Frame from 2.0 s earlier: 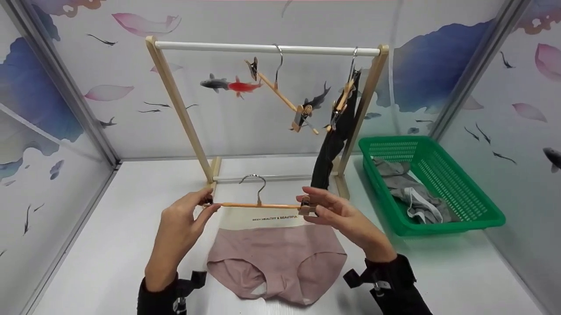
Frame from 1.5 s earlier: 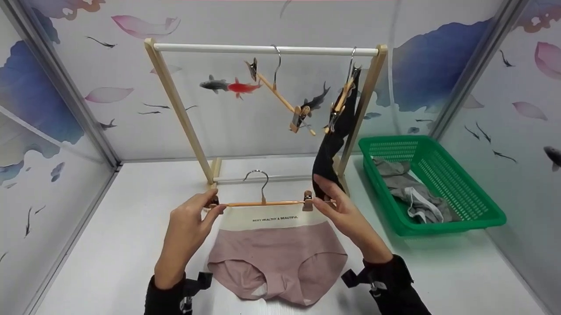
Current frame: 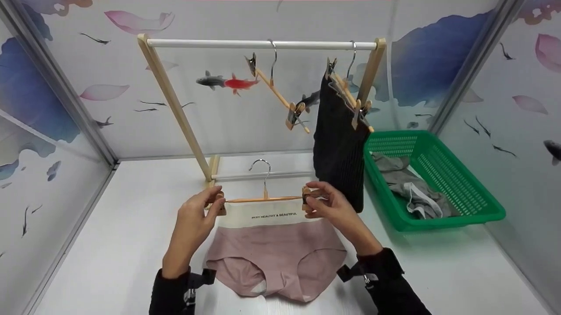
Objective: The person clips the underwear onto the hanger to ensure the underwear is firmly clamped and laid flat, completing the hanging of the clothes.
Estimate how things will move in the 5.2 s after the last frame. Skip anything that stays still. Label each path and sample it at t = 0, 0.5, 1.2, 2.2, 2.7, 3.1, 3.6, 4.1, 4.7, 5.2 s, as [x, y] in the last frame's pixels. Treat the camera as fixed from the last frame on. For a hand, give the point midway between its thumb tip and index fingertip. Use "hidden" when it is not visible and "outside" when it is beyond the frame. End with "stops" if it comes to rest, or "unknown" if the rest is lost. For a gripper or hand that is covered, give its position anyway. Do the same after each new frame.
left hand: [228, 194] [233, 196] [239, 200] [242, 201] [242, 198] [240, 196] [237, 202] [232, 209] [234, 208] [232, 205]
right hand: [311, 193] [312, 194] [309, 201] [308, 199] [308, 197] [310, 198] [282, 201] [247, 193] stops

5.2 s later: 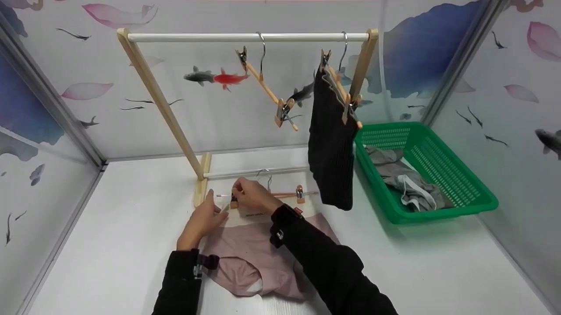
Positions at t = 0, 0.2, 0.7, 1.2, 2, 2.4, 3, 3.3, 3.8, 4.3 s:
left hand: [226, 203] [230, 210] [231, 210] [239, 218] [235, 202] [236, 205] [236, 202] stops

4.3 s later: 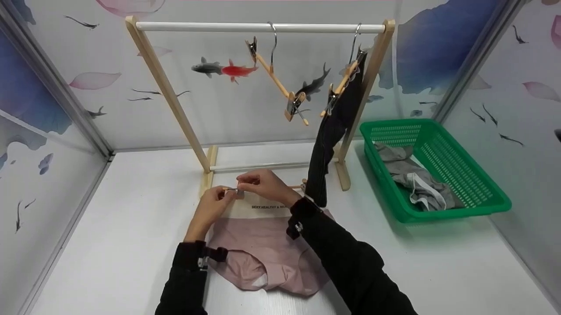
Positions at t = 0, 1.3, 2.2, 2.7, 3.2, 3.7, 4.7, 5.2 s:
left hand: [240, 194] [237, 196] [267, 187] [308, 189] [307, 188] [308, 189] [313, 183] [312, 176]
right hand: [243, 184] [244, 190] [299, 181] [320, 192] [316, 200] [318, 197] unknown

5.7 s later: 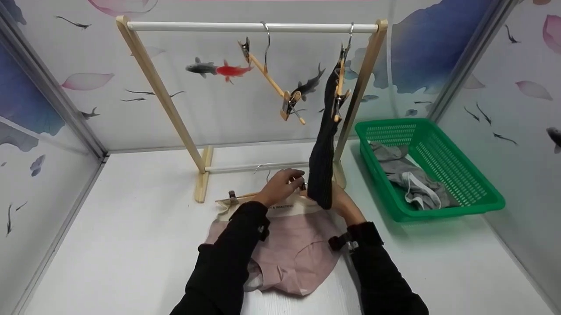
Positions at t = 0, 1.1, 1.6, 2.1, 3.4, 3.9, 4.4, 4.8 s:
left hand: [308, 177] [302, 188] [302, 187] [301, 175] [301, 176] [303, 184] [301, 186] [291, 184]

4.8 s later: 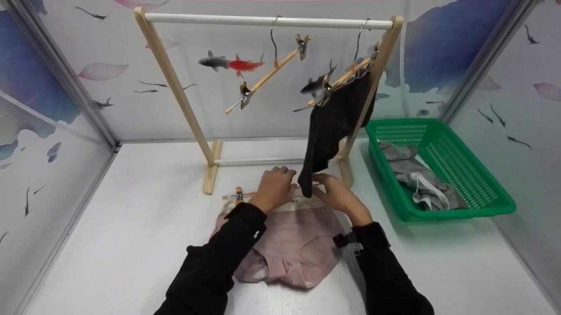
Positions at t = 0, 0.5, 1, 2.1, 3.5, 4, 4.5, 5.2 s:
wooden clip hanger: [273, 191] [275, 190] [274, 190] [275, 189] [275, 190] [274, 193] [266, 185] [259, 181]
pink underwear with cream waistband: [280, 235] [280, 236] [279, 236] [279, 236] [278, 237] [278, 239] [270, 234] [261, 228]
left hand: [298, 180] [261, 187] [251, 200] [254, 203] [235, 194] [232, 194] [224, 188] [214, 179]
right hand: [312, 185] [303, 195] [302, 196] [306, 200] unknown

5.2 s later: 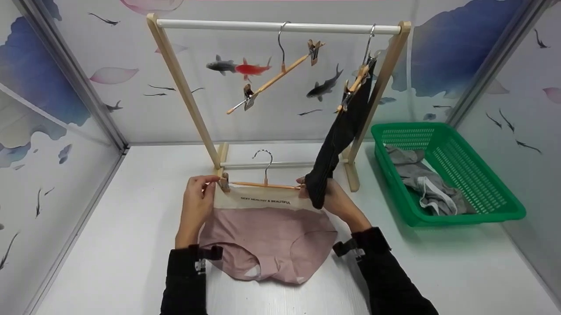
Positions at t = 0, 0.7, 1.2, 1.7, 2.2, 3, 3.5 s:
wooden clip hanger: [266, 185] [257, 174] [242, 178] [238, 177] [236, 180] [227, 146] hidden
pink underwear with cream waistband: [267, 231] [258, 219] [244, 216] [242, 218] [236, 220] [233, 214] hidden
left hand: [220, 182] [216, 176] [237, 172] [236, 172] [236, 172] [228, 132] unknown
right hand: [303, 190] [291, 184] [277, 193] [270, 197] [259, 209] [235, 177] unknown

